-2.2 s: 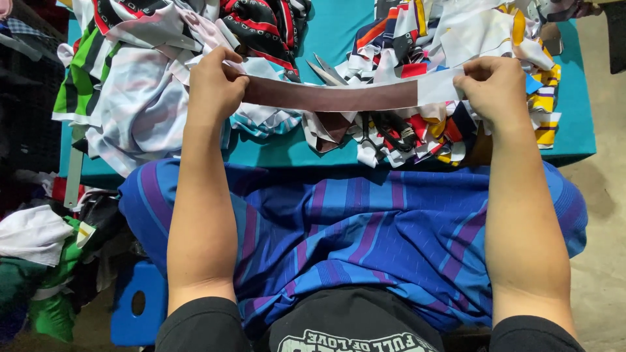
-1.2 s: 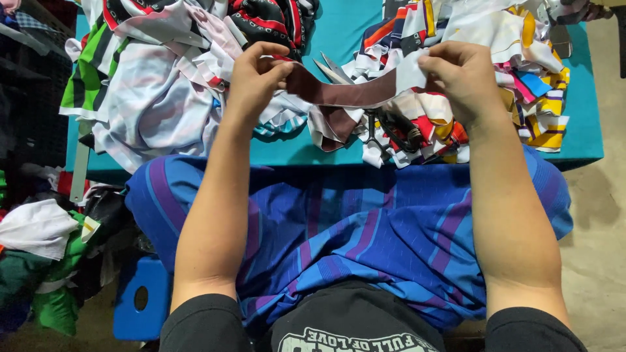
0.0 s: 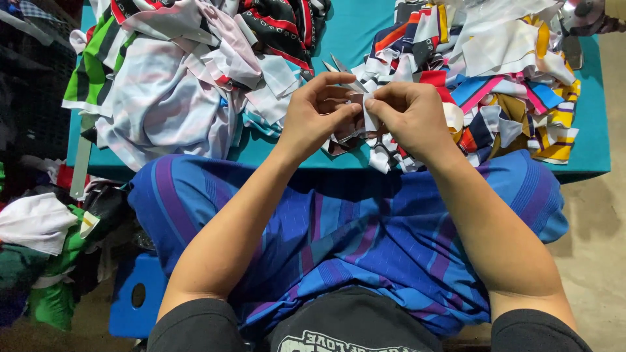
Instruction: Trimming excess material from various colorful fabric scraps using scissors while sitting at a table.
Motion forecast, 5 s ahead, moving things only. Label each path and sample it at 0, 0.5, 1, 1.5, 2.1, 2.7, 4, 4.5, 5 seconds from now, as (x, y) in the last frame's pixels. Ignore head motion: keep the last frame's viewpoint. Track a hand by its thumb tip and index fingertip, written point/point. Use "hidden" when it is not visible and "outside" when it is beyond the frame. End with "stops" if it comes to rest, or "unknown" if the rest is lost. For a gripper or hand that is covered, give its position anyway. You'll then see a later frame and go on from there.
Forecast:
narrow brown fabric strip with white ends: (360, 112) (363, 117) (359, 121) (352, 123) (389, 115) (403, 90) (395, 106) (393, 108) (394, 112)
left hand: (358, 106)/(355, 75) (363, 112)/(360, 89) (364, 112)/(350, 106) (364, 122)/(363, 71) (369, 126)/(366, 131) (339, 92)/(335, 92) (340, 117)/(341, 110) (342, 123)/(337, 124) (341, 130)/(340, 125)
right hand: (368, 102)/(366, 101) (365, 105)/(365, 105) (361, 105)/(360, 109) (370, 113)/(368, 115) (420, 84)/(418, 87) (474, 75)/(473, 79) (449, 86)/(449, 85) stops

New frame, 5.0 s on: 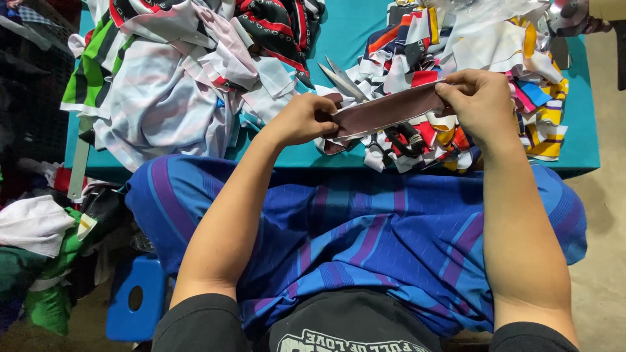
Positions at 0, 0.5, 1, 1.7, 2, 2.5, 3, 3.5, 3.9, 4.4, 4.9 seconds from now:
narrow brown fabric strip with white ends: (387, 110) (388, 107) (391, 107) (368, 83) (359, 78) (367, 84) (372, 85) (365, 92) (364, 97) (357, 119) (354, 119)
left hand: (336, 129)/(335, 124) (342, 119)/(341, 113) (344, 117)/(348, 99) (300, 78)/(307, 49) (294, 73)/(290, 51) (296, 84)/(314, 78) (314, 64)/(328, 75) (310, 87)/(311, 82) (312, 88)/(310, 83) (352, 115)/(349, 111) (355, 110)/(354, 112)
right hand: (439, 87)/(438, 83) (437, 88)/(436, 86) (443, 84)/(444, 82) (432, 95)/(436, 87) (423, 92)/(430, 86) (425, 88)/(435, 75) (434, 83)/(441, 77) (424, 91)/(425, 90) (413, 93)/(414, 94) (363, 111)/(364, 108) (359, 103)/(356, 107)

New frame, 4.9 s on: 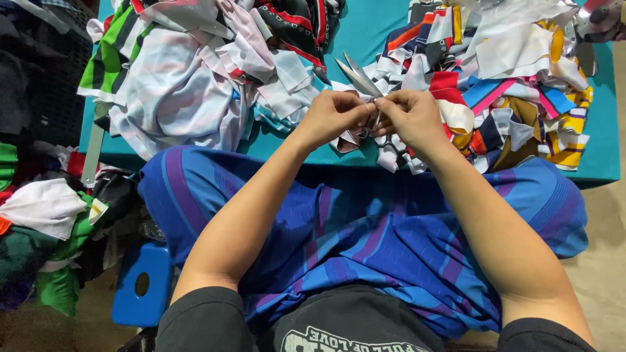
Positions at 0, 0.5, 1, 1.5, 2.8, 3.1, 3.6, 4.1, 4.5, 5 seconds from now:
narrow brown fabric strip with white ends: (372, 118) (365, 120) (367, 119) (366, 118) (385, 123) (388, 106) (390, 108) (370, 122) (369, 119) (373, 95)
left hand: (374, 109)/(371, 111) (371, 118)/(364, 113) (363, 122)/(362, 120) (366, 120)/(366, 119) (376, 122)/(392, 107) (391, 134)/(397, 131) (393, 133)/(396, 134) (377, 115)/(375, 112) (370, 103)/(374, 97) (355, 83)/(358, 81)
right hand: (378, 102)/(374, 106) (377, 117)/(365, 109) (401, 126)/(393, 104) (406, 113)/(387, 111) (378, 109)/(380, 104) (376, 99)/(379, 101) (381, 100)/(382, 96) (399, 92)/(399, 69) (369, 136)/(362, 112) (384, 107)/(383, 101)

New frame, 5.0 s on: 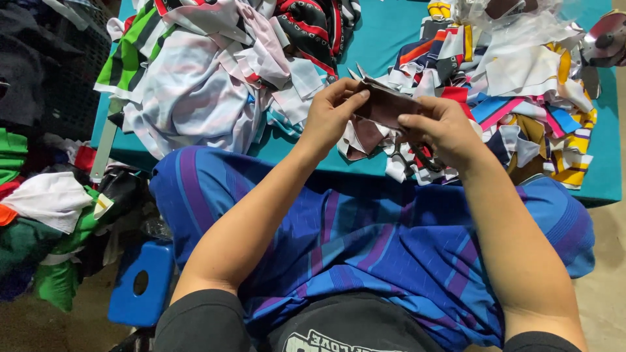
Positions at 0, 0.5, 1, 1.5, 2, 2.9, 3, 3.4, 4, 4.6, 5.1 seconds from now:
narrow brown fabric strip with white ends: (387, 105) (388, 109) (385, 118) (384, 123) (386, 124) (383, 122) (383, 123) (384, 120) (378, 127) stops
left hand: (371, 92)/(374, 90) (373, 101)/(371, 101) (372, 115)/(368, 110) (382, 125)/(377, 120) (381, 118)/(378, 120) (385, 132)/(392, 105) (383, 133)/(393, 111) (383, 121)/(378, 106) (384, 129)/(371, 119) (375, 122)/(373, 118) (386, 127)/(379, 122)
right hand: (397, 117)/(396, 111) (409, 114)/(408, 112) (397, 121)/(398, 118) (386, 126)/(387, 124) (384, 128)/(385, 125) (384, 123)/(383, 128) (389, 124)/(385, 127) (392, 121)/(391, 124) (386, 124)/(370, 125) (376, 150)/(385, 93) (379, 147)/(382, 114)

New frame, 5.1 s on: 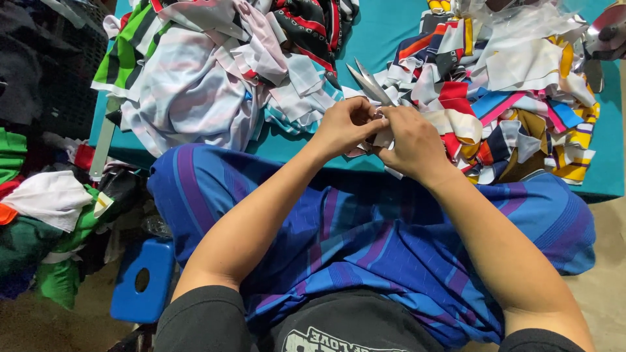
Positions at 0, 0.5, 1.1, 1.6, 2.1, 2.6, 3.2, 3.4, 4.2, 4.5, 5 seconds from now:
narrow brown fabric strip with white ends: (379, 125) (383, 125) (388, 123) (385, 117) (381, 111) (387, 107) (390, 115) (392, 113) (393, 128) (399, 118) (511, 83)
left hand: (385, 124)/(378, 119) (383, 119)/(380, 112) (385, 129)/(384, 123) (382, 121)/(380, 115) (378, 95)/(379, 100) (384, 104)/(379, 94) (392, 107)/(381, 134) (390, 92)/(381, 123) (410, 156)/(411, 107) (410, 154)/(411, 99) (396, 168)/(395, 151)
right hand: (379, 144)/(382, 111) (378, 131)/(380, 116) (391, 126)/(397, 113) (390, 120)/(391, 109) (386, 117)/(381, 105) (389, 110)/(388, 103) (397, 113)/(394, 113) (401, 113)/(399, 112) (374, 143)/(376, 148) (392, 126)/(388, 124) (519, 90)/(521, 75)

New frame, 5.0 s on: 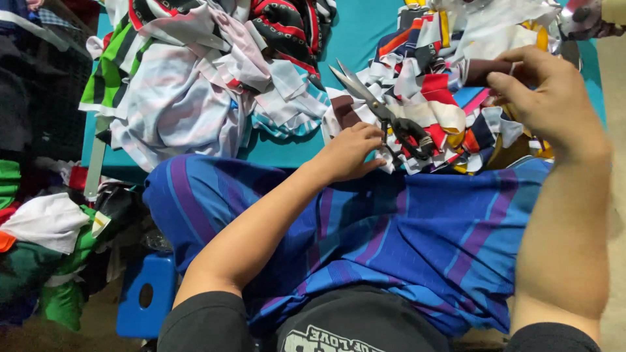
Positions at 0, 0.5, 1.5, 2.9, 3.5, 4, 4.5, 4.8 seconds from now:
narrow brown fabric strip with white ends: (484, 72) (518, 43) outside outside stops
large black-handled scissors: (379, 110) (379, 110) (379, 110) (377, 103) (414, 90) (406, 97) (413, 99) (413, 99)
wide brown fabric strip with white border: (344, 112) (344, 112) (344, 112) (354, 125) (331, 108) (327, 97) (339, 104) (319, 96)
left hand: (384, 164)/(382, 147) (379, 164)/(387, 146) (380, 170)/(389, 146) (354, 122)/(348, 111) (318, 58)/(323, 60) (322, 80)/(324, 32) (307, 63)/(307, 28) (256, 57)/(246, 10)
right hand: (493, 78)/(494, 64) (524, 46)/(545, 31) outside (381, 133)/(390, 100) (408, 105)/(426, 94) (391, 105)/(397, 67) (357, 174)/(378, 172) (388, 175)/(392, 169)

